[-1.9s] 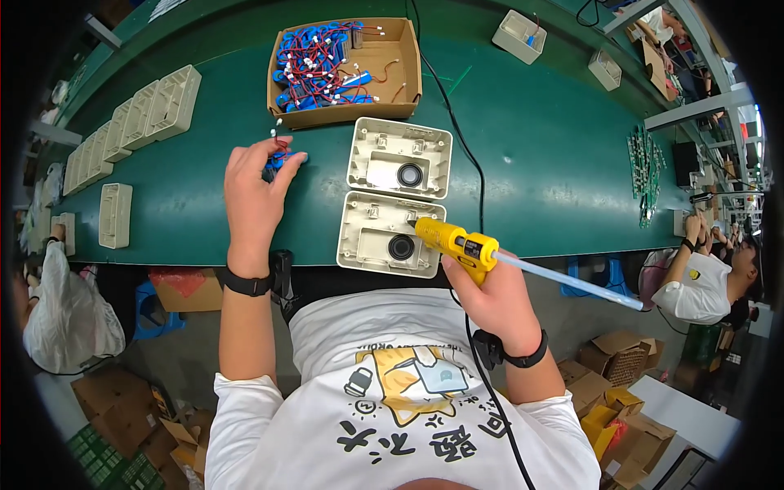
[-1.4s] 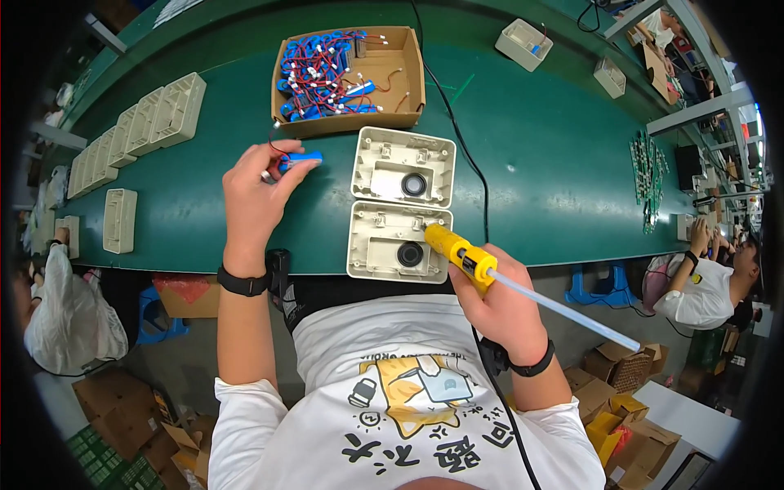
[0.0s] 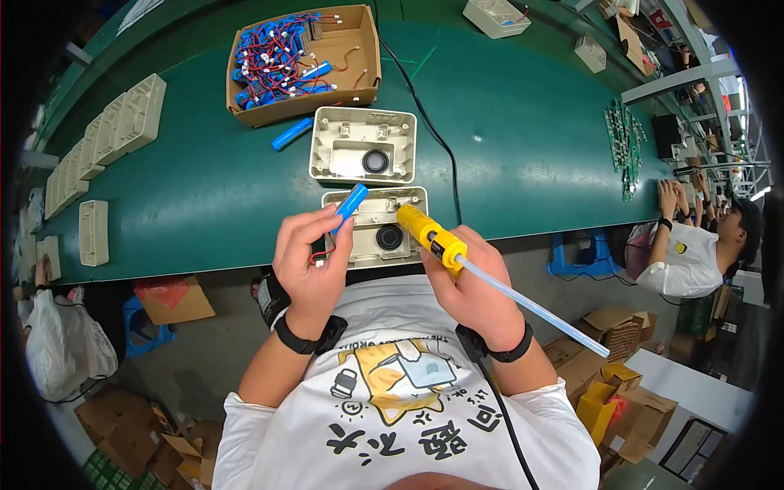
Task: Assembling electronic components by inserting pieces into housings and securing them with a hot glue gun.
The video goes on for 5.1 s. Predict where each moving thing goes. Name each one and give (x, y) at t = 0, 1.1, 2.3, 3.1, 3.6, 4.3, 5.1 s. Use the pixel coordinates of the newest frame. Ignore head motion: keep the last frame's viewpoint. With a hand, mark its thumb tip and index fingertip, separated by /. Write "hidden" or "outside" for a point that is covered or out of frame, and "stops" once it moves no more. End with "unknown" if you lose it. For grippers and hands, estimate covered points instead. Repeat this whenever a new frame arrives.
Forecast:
yellow hot glue gun: (431, 236) (444, 246) (453, 243) (450, 250) (442, 262) (455, 265) (470, 262)
beige plastic housing: (377, 225) (377, 225) (399, 231) (395, 229) (415, 244) stops
blue battery with wire: (349, 206) (387, 210) (391, 211) (390, 208) (406, 215) (416, 218) (416, 224)
left hand: (345, 222)/(335, 217) (358, 229)/(367, 218) (352, 282)/(384, 232) (369, 264)/(349, 198) (385, 279)/(376, 228) (387, 279)/(383, 235) unknown
right hand: (431, 258)/(436, 251) (436, 264)/(443, 261) (441, 257)/(445, 255) (435, 268)/(436, 257) (427, 285)/(423, 276) (437, 288)/(433, 281) (451, 283)/(439, 260)

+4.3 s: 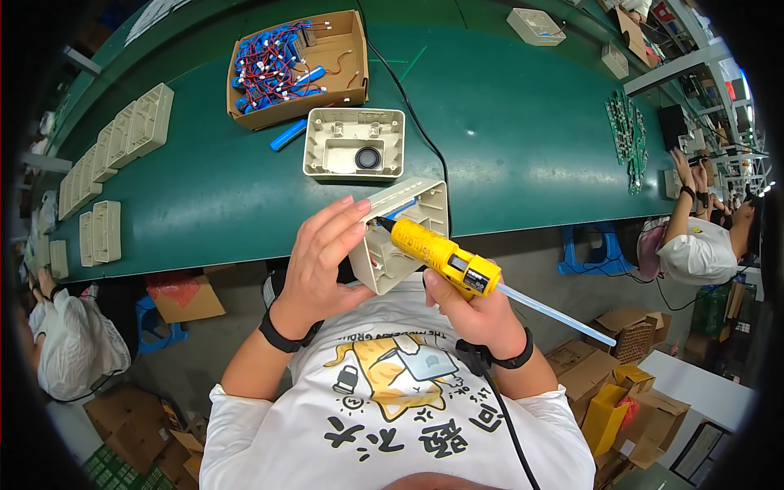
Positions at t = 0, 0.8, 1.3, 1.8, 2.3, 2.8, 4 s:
yellow hot glue gun: (443, 256) (460, 253) (453, 251) (456, 245) (551, 230) (523, 234) (403, 187)
beige plastic housing: (399, 234) (402, 233) (403, 233) (401, 225) (486, 94) outside outside
beige plastic housing: (354, 145) (354, 145) (354, 145) (354, 145) (354, 145) (354, 145) (360, 194)
blue battery with wire: (398, 208) (398, 214) (398, 217) (395, 207) (462, 85) outside outside
right hand: (426, 279)/(423, 273) (439, 274)/(429, 252) (435, 276)/(427, 255) (435, 268)/(429, 248) (547, 251)/(519, 246) (517, 246)/(497, 244) (393, 206)/(387, 208)

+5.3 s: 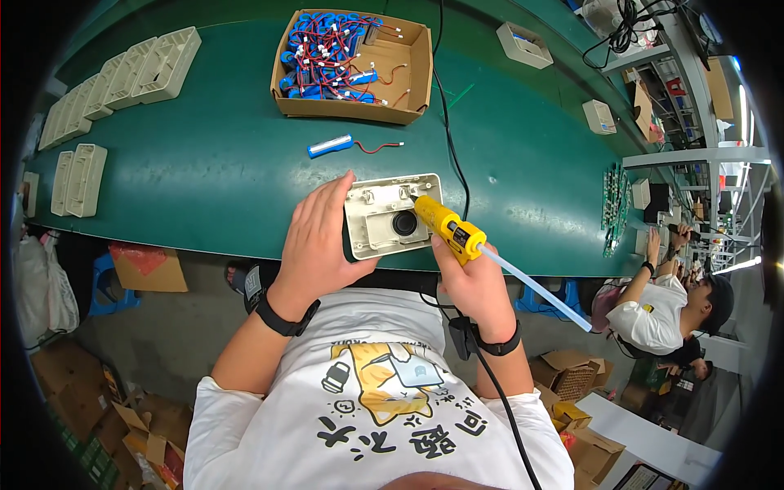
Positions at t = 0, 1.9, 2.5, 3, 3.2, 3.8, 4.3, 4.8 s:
yellow hot glue gun: (448, 228) (449, 230) (450, 234) (453, 231) (445, 238) (414, 223) (417, 228) (415, 231)
blue battery with wire: (330, 146) (398, 197) (395, 196) stops
left hand: (370, 251)/(352, 172) (374, 252)/(391, 208) (363, 256)/(387, 204) (363, 256)/(386, 207) (363, 255)/(376, 198) unknown
right hand: (432, 242)/(434, 241) (432, 243)/(424, 237) (432, 243)/(428, 234) (435, 245)/(430, 238) (430, 249)/(425, 237) (397, 240)/(397, 232) (399, 242)/(397, 234) (398, 247)/(399, 233)

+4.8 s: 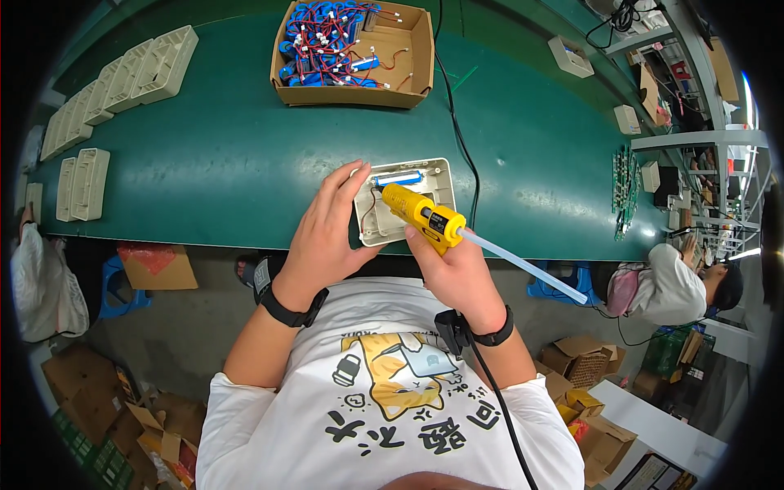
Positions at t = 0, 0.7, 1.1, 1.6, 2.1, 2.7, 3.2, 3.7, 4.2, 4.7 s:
yellow hot glue gun: (424, 214) (550, 243) (528, 244) (536, 188) (535, 188) (531, 186) (530, 185) (528, 197) (422, 214) (409, 206)
beige plastic housing: (403, 201) (549, 188) (563, 39) stops
beige plastic housing: (66, 189) (66, 189) (66, 189) (66, 189) (91, 204) (249, 249) (389, 231) stops
beige plastic housing: (89, 184) (89, 184) (89, 184) (89, 171) (113, 155) (261, 165) (408, 155) stops
blue battery with wire: (398, 179) (553, 176) (562, 32) stops
left hand: (376, 240)/(370, 164) (470, 213)/(479, 125) (467, 93)/(478, 59) (87, 171)/(78, 165) (90, 176)/(93, 165) (239, 208)/(234, 206) (373, 53)/(367, 53) (378, 65)/(366, 60) (357, 81)/(361, 71) (376, 73)/(375, 60)
right hand: (407, 232)/(407, 217) (542, 260)/(517, 259) (525, 255)/(504, 250) (534, 194)/(516, 190) (532, 192)/(516, 189) (532, 192)/(515, 188) (528, 194)/(511, 188) (520, 205)/(503, 201) (415, 234)/(411, 220) (403, 231)/(406, 217)

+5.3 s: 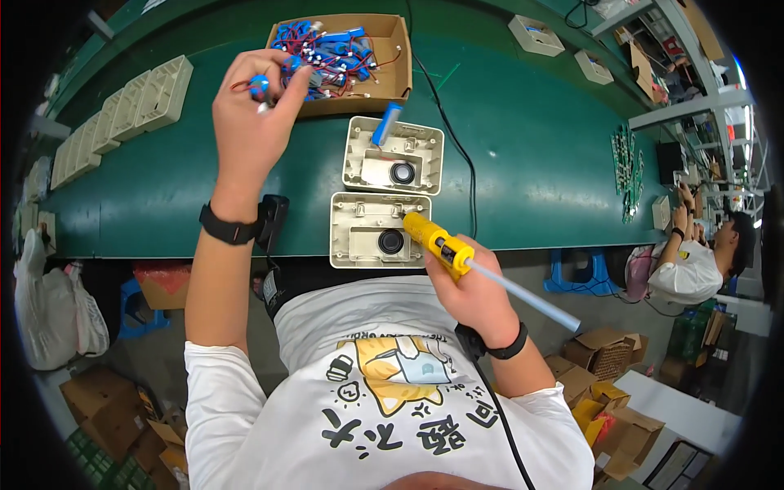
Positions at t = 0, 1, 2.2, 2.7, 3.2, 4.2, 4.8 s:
yellow hot glue gun: (437, 243) (437, 256) (437, 259) (434, 260) (433, 258) (441, 263) (451, 257)
blue battery with wire: (260, 87) (375, 203) (385, 210) (383, 209) (384, 210) (382, 219) (381, 220)
blue battery with wire: (386, 124) (407, 138) stops
blue battery with wire: (294, 69) (298, 180) stops
left hand: (305, 79)/(277, 90) (379, 216)/(365, 201) (373, 215)/(359, 217) (359, 211)/(344, 210) (365, 212)/(352, 213) (372, 225)/(363, 204) (369, 226)/(363, 202)
right hand: (429, 262)/(432, 256) (430, 275)/(436, 270) (433, 277)/(437, 269) (431, 276)/(435, 269) (429, 275)/(433, 269) (431, 274)/(434, 271) (442, 274)/(444, 269)

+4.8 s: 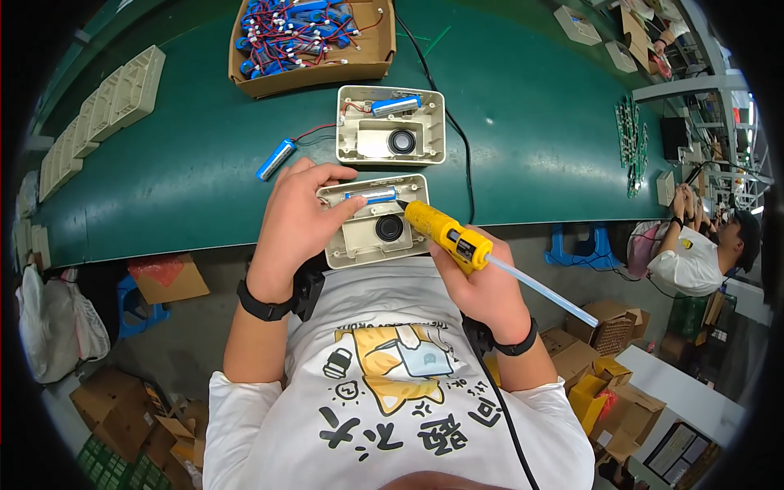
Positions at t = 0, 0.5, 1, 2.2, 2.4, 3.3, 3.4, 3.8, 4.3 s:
yellow hot glue gun: (447, 235) (400, 230) (406, 234) (435, 213) (427, 209) (408, 180) (404, 176) (420, 213) (496, 220)
beige plastic housing: (375, 220) (376, 223) (379, 223) (380, 220) (383, 219) (383, 221) (383, 221) (383, 222) (405, 208)
blue battery with wire: (370, 196) (374, 196) (375, 196) (372, 196) (372, 196) (376, 196) (377, 196) (378, 196) (396, 180)
left hand: (356, 203)/(349, 177) (353, 260)/(327, 179) (354, 259)/(330, 181) (356, 256)/(334, 181) (359, 255)/(335, 180) unknown
right hand: (438, 254)/(440, 248) (395, 250)/(396, 242) (399, 254)/(401, 245) (416, 240)/(412, 233) (412, 231)/(408, 219) (399, 205)/(404, 199) (395, 203)/(399, 193) (414, 238)/(409, 227) (483, 241)/(463, 235)

